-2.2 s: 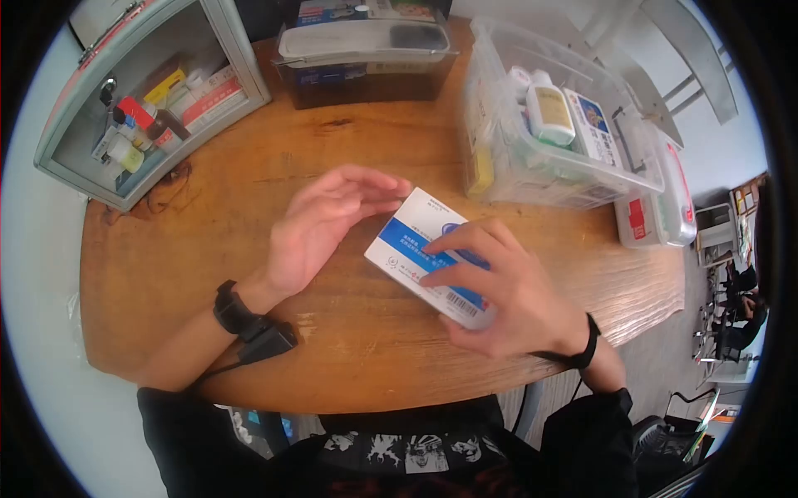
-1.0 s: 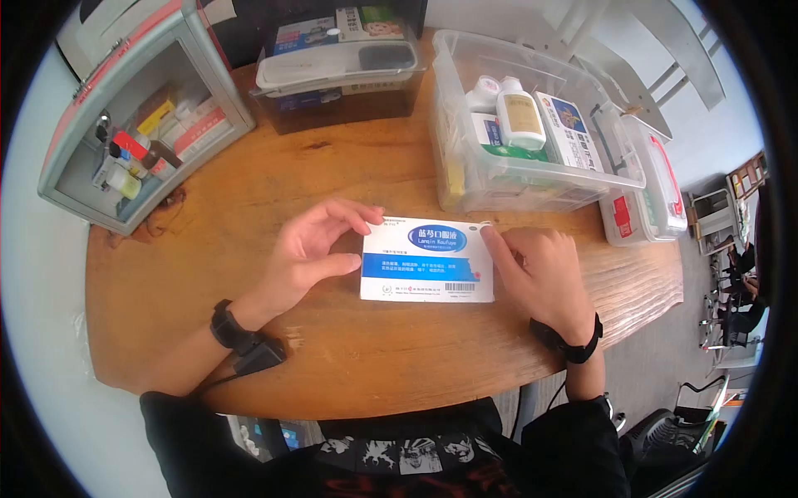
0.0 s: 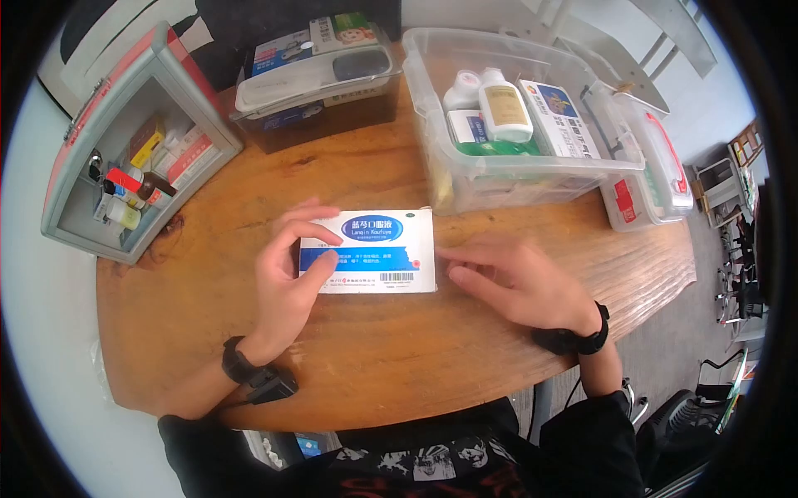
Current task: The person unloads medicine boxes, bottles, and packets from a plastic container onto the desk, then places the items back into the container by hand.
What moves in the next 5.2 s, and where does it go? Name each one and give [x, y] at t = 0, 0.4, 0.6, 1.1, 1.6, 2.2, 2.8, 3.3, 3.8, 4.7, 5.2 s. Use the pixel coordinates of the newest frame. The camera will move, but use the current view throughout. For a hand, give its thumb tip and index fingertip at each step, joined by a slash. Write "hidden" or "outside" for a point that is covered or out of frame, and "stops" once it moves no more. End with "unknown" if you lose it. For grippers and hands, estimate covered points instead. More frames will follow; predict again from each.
flat white and blue Lanqin medicine box: [368, 251] [347, 257] [343, 250] [305, 204] [303, 206] [302, 196] [303, 194] [302, 198] [279, 226] [319, 214] [319, 214]
white Huoxiang medicine box with blue picture: [559, 121] [559, 121] [559, 121] [559, 121] [559, 121] [559, 121] [552, 107] [598, 39] [255, 201] [286, 177] [287, 176]
left hand: [332, 260]/[336, 244] [366, 314]/[381, 256] [353, 298]/[362, 238] [311, 241]/[313, 208] [284, 260]/[293, 201] [287, 246]/[279, 205] [286, 244]/[280, 205] [285, 246]/[260, 159] [274, 248]/[233, 145] [279, 246]/[245, 154] [281, 241]/[241, 153]
right hand: [460, 270]/[451, 257] [453, 291]/[424, 254] [450, 289]/[419, 251] [454, 282]/[434, 256] [453, 285]/[436, 262] [557, 132]/[565, 90] [554, 123]/[550, 74] [629, 64]/outside [295, 234]/[249, 200] [557, 45]/[545, 29] [530, 121]/[518, 91]

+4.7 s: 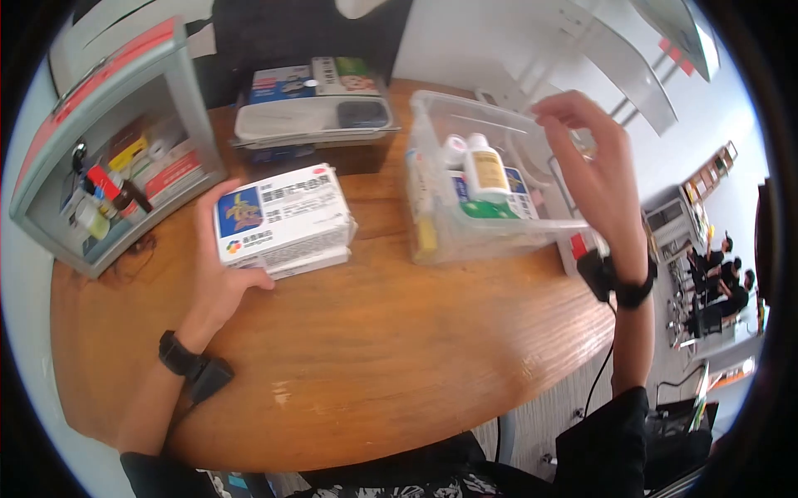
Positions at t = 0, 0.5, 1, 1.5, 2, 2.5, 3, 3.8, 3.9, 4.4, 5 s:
white bottle with gold label: [486, 169] [486, 169] [487, 173] [505, 174] [504, 179] [504, 179] [504, 179] [516, 191] stops
left hand: [266, 283]/[242, 183] [268, 279]/[237, 182] [267, 280]/[235, 182] [276, 271]/[220, 174] [276, 274]/[226, 174] [274, 272]/[229, 176] [274, 273]/[235, 179] stops
right hand: [551, 129]/[543, 113] [505, 183]/[496, 155] [491, 202]/[474, 162] [499, 196]/[483, 157] [493, 210]/[478, 156] [496, 209]/[478, 157] [493, 205]/[489, 162] [491, 200]/[511, 186] [490, 199]/[509, 187] [492, 207]/[506, 187] [495, 213]/[509, 187]

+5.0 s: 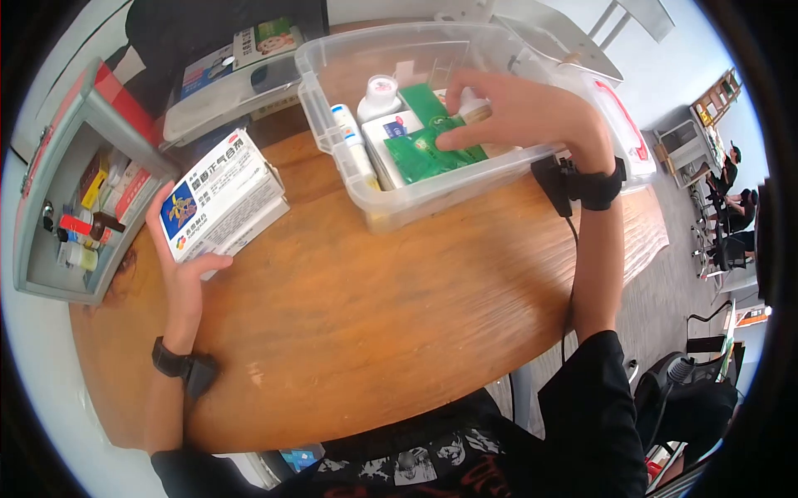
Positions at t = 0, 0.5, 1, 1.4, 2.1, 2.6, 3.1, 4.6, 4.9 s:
white bottle with gold label: [476, 112] [488, 72] [507, 20] [254, 201] [324, 214] [320, 197] [323, 203] stops
green medicine sachet: [433, 151] [474, 100] [496, 93] [245, 293] [320, 245] [319, 238] [280, 256] [200, 200] [200, 200]
left hand: [224, 258]/[173, 182] [225, 260]/[173, 181] [279, 362]/[95, 187] [270, 301]/[245, 207] [338, 261]/[324, 220] [337, 237]/[301, 187] [298, 263]/[286, 216] [315, 265]/[332, 273] [318, 265]/[337, 274]
right hand: [445, 142]/[467, 108] [465, 88]/[464, 64] [497, 57]/outside [278, 291]/[225, 250] [386, 95]/[405, 107] [394, 100]/[421, 128] [391, 105]/[420, 120] [399, 124]/[381, 96] [385, 136]/[369, 106]

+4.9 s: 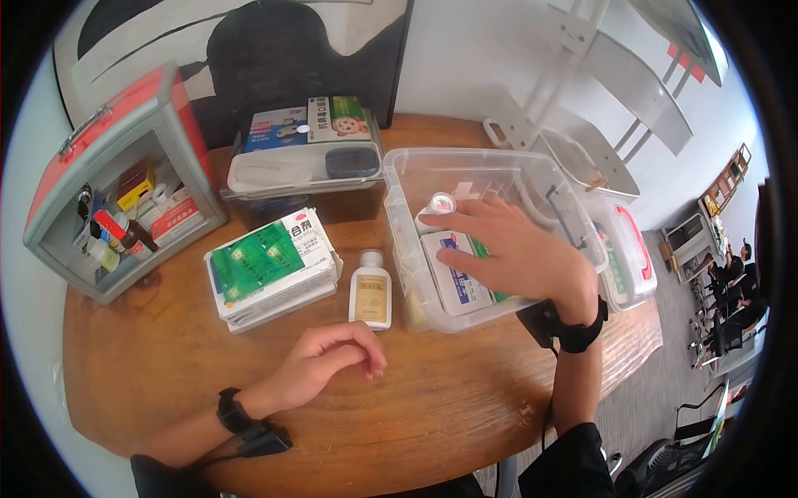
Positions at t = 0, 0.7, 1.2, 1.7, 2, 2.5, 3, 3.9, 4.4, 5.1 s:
small clear measuring cap: [441, 203] [444, 193] [448, 200] [451, 202] [453, 202] [419, 207] [429, 201] [445, 191] [452, 200] [444, 199]
right hand: [445, 254]/[432, 220] [453, 239]/[436, 206] [457, 235]/[440, 216] [460, 237]/[447, 217] [465, 237]/[450, 214] [486, 219]/[475, 204] [451, 237]/[416, 221] [449, 207]/[443, 182] [454, 205]/[458, 192] [442, 220]/[456, 191]

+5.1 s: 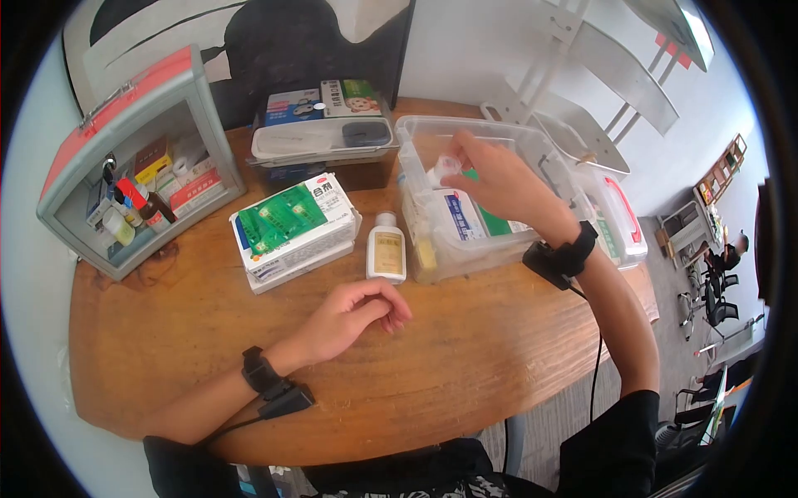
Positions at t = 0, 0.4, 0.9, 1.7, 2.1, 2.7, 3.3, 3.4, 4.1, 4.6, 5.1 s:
white bottle with gold label: [441, 174] [488, 129] [456, 277] [389, 248] [396, 240] stops
small clear measuring cap: [449, 164] [527, 115] [486, 241] hidden hidden hidden hidden hidden hidden hidden hidden
small white spray bottle: hidden hidden [418, 202] [418, 202] [418, 202] hidden hidden hidden hidden hidden [362, 190]
left hand: [389, 306]/[403, 317] [387, 305]/[402, 313] [415, 343]/[383, 230] [381, 268]/[361, 226] [393, 267]/[370, 221] [377, 294]/[359, 242] [332, 303]/[355, 307] stops
right hand: [448, 181]/[459, 157] [519, 134]/[536, 105] [476, 298]/[507, 194] [554, 209]/[540, 207] [553, 213]/[538, 221] [551, 214]/[533, 225] [432, 200]/[427, 198] [427, 195]/[419, 191] [426, 187]/[415, 168] [449, 140]/[444, 136] [359, 171]/[358, 170]

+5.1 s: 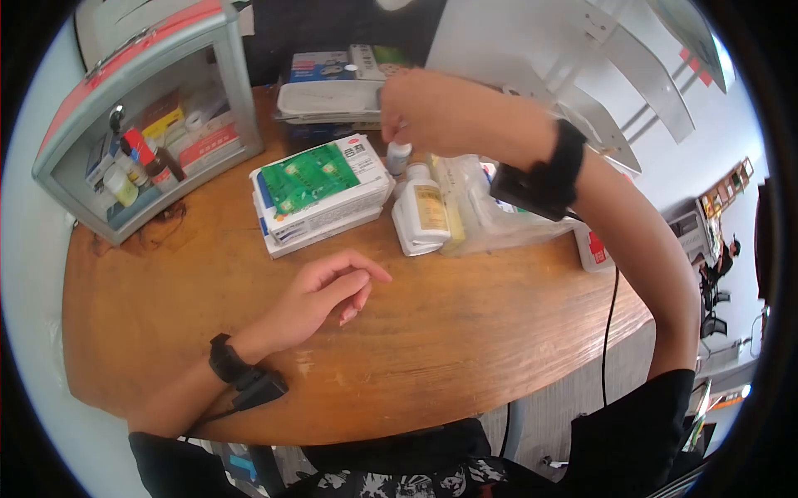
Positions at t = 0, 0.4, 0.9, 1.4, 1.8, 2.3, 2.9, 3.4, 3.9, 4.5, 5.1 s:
green 999 medicine box: [517, 187] [517, 187] [517, 187] [517, 187] [529, 195] [533, 136] [365, 267] [365, 267] [365, 267] [365, 267] [354, 273]
white medicine box with purple-blue stripe: [491, 190] [491, 190] [491, 190] [491, 190] [500, 185] [458, 273] [343, 320] [343, 320] [343, 320] [343, 320] [353, 331]
white Huoxiang medicine box with blue picture: [540, 189] [540, 189] [540, 189] [540, 189] [540, 189] [540, 189] [540, 189] [540, 189] [524, 198] [633, 206] [449, 378]
left hand: [366, 274]/[386, 280] [362, 272]/[380, 278] [361, 270]/[380, 276] [368, 273]/[385, 279] [367, 275]/[387, 280] [308, 266]/[308, 288] [255, 279]/[266, 302] [263, 272]/[281, 291] [268, 271]/[286, 288] [286, 317]/[299, 301] [348, 348]/[380, 299]
right hand: [397, 135]/[394, 134] [467, 86]/[450, 87] [481, 208]/[496, 141] [492, 194]/[486, 138] [489, 201]/[495, 137] [529, 352]/[503, 63] [415, 301]/[425, 233] [518, 210]/[540, 154] [511, 209]/[536, 167] [621, 282]/[661, 118] [442, 410]/[414, 368]

